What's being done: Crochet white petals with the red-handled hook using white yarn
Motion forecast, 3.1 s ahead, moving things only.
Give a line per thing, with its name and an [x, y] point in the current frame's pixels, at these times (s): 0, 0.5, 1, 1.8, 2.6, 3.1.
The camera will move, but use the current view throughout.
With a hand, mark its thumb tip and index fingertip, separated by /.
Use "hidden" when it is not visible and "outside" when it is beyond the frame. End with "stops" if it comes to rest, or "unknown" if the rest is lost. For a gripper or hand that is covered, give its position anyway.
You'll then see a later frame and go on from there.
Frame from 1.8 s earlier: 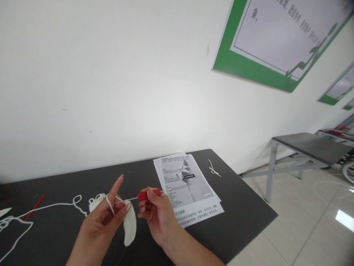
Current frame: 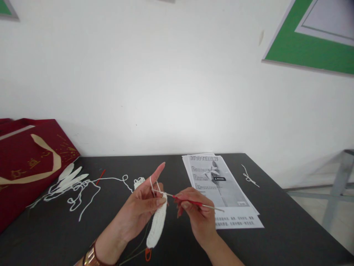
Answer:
red-handled crochet hook: [185, 201] [194, 200] [196, 203] [183, 200] [177, 202] [180, 201]
white crocheted petal: [157, 224] [148, 235] [143, 248] [155, 238] [158, 240] [155, 238]
white working yarn: [152, 185] [151, 190] [151, 198] [155, 197] [157, 195] [157, 192]
left hand: [165, 198]/[163, 166] [160, 211]/[165, 170] [158, 225]/[170, 179] [166, 219]/[173, 181] [171, 220]/[175, 178] [167, 209]/[170, 172]
right hand: [183, 202]/[179, 199] [194, 199]/[189, 199] [199, 201]/[193, 203] [187, 189]/[181, 197] [181, 194]/[174, 200] [184, 190]/[179, 198]

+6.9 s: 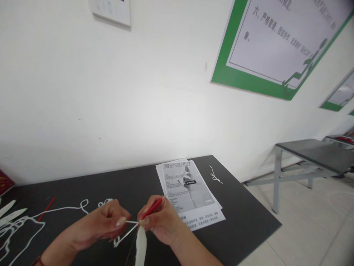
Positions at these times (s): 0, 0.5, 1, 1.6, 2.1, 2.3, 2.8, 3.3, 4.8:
red-handled crochet hook: [150, 209] [151, 202] [151, 199] [147, 199] [147, 203] [147, 201] [146, 202] [152, 201] [159, 211]
white crocheted petal: [141, 246] [126, 236] [130, 228] [128, 227] [123, 238] [125, 232] [124, 241] [123, 247] [120, 244]
white working yarn: [130, 222] [130, 202] [128, 201] [125, 199] [125, 204] [126, 202] [127, 204] stops
left hand: [130, 213]/[111, 237] [135, 210]/[144, 188] [142, 207]/[140, 185] [139, 207]/[139, 185] [138, 214]/[141, 187] [140, 213]/[141, 186] [140, 217]/[143, 189] [140, 225]/[146, 194] [138, 220]/[142, 193]
right hand: [141, 224]/[147, 213] [138, 210]/[146, 204] [140, 204]/[147, 200] [147, 195]/[145, 199] [148, 194]/[147, 200] [149, 193]/[146, 197] [148, 193]/[146, 199] [152, 191]/[151, 199] [152, 213]/[148, 214]

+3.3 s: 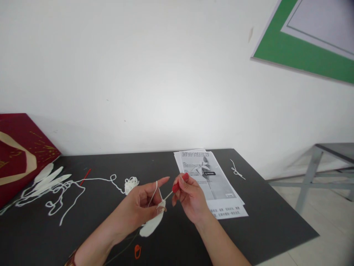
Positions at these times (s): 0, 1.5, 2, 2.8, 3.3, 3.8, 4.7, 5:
red-handled crochet hook: [178, 185] [187, 197] [181, 184] [187, 184] [191, 192] [187, 202] [174, 203] [166, 198]
white crocheted petal: [152, 223] [149, 219] [148, 226] [148, 226] [148, 224] [148, 213] [152, 212] [151, 208]
white working yarn: [156, 188] [154, 186] [152, 189] [153, 189] [155, 190] [146, 183] [147, 182] [143, 181]
left hand: [168, 206]/[170, 178] [164, 201]/[165, 177] [164, 207]/[167, 178] [165, 207]/[168, 178] [166, 206]/[167, 179] [162, 193]/[160, 172] [156, 190]/[157, 173] [156, 188]/[150, 167]
right hand: [179, 177]/[177, 184] [180, 198]/[177, 198] [183, 177]/[182, 183] [187, 180]/[184, 186] [184, 193]/[180, 196] [176, 200]/[170, 197] [170, 205]/[163, 201] [172, 221]/[160, 202]

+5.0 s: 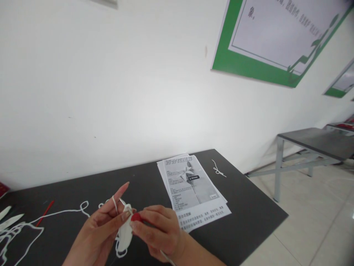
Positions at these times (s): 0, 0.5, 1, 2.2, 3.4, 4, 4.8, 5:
red-handled crochet hook: [138, 219] [141, 224] [161, 216] [149, 200] [149, 220] [148, 215] [149, 200] [149, 202]
white crocheted petal: [125, 233] [127, 216] [120, 227] [127, 232] [117, 249] [117, 259] [132, 225] [125, 239]
white working yarn: [115, 204] [112, 204] [118, 201] [126, 205] [125, 234] [126, 219] [122, 202] [122, 202]
left hand: [129, 209]/[125, 185] [129, 207]/[125, 188] [131, 211]/[124, 219] [140, 214]/[142, 195] [114, 232]/[111, 250] [132, 241]/[147, 205] [137, 206]/[135, 185] [136, 211]/[137, 186]
right hand: [146, 243]/[130, 226] [141, 230]/[129, 223] [153, 216]/[146, 215] [150, 193]/[148, 198] [147, 209]/[151, 216] [146, 204]/[150, 210] [149, 193]/[147, 198] [148, 197]/[147, 199]

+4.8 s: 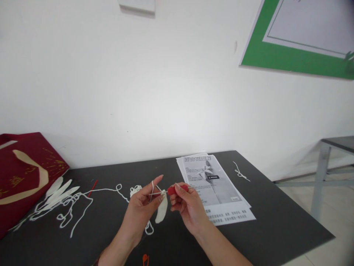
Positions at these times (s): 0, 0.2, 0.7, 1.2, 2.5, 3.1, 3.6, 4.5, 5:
red-handled crochet hook: [175, 190] [176, 192] [180, 198] [177, 197] [190, 201] [173, 193] [173, 194] [185, 191] [187, 184]
white crocheted petal: [161, 208] [157, 219] [157, 211] [150, 220] [145, 260] [161, 216] [161, 222] [166, 211] [173, 203]
white working yarn: [153, 188] [153, 188] [151, 187] [151, 188] [157, 212] [156, 191] [158, 191] [152, 200] [161, 191]
left hand: [166, 194]/[162, 175] [166, 198]/[164, 177] [164, 193]/[160, 177] [158, 200]/[163, 181] [157, 244]/[172, 212] [165, 206]/[168, 184] [165, 204]/[169, 186] [155, 204]/[163, 189] [161, 196]/[155, 212]
right hand: [176, 184]/[173, 188] [176, 187]/[173, 189] [173, 197]/[168, 193] [174, 197]/[170, 196] [192, 198]/[189, 201] [174, 188]/[171, 190] [165, 200]/[169, 194] [176, 191]/[183, 190] [179, 184]/[184, 183]

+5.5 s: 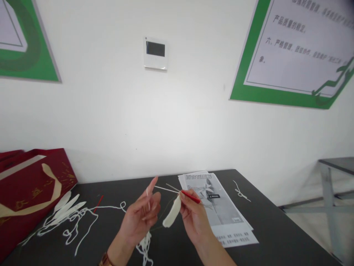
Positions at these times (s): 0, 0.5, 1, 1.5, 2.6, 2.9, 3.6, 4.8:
red-handled crochet hook: [189, 196] [186, 194] [183, 197] [183, 207] [179, 206] [184, 202] [186, 201] [187, 207]
white crocheted petal: [172, 211] [164, 196] [160, 196] [160, 201] [157, 202] [162, 206] [166, 208] [179, 244]
white working yarn: [155, 188] [153, 185] [153, 185] [157, 190] [152, 187] [155, 189] [158, 193] [165, 228]
left hand: [155, 196]/[160, 185] [174, 187]/[151, 171] [170, 191]/[158, 172] [172, 199]/[161, 177] [172, 200]/[152, 171] [169, 203]/[154, 174] [171, 202]/[160, 173] [163, 189]/[177, 197]
right hand: [182, 194]/[187, 194] [178, 191]/[179, 192] [180, 193]/[177, 194] [177, 207]/[174, 202] [172, 206]/[172, 200] [175, 202]/[176, 200] [176, 201]/[178, 200] [178, 218]/[180, 213]

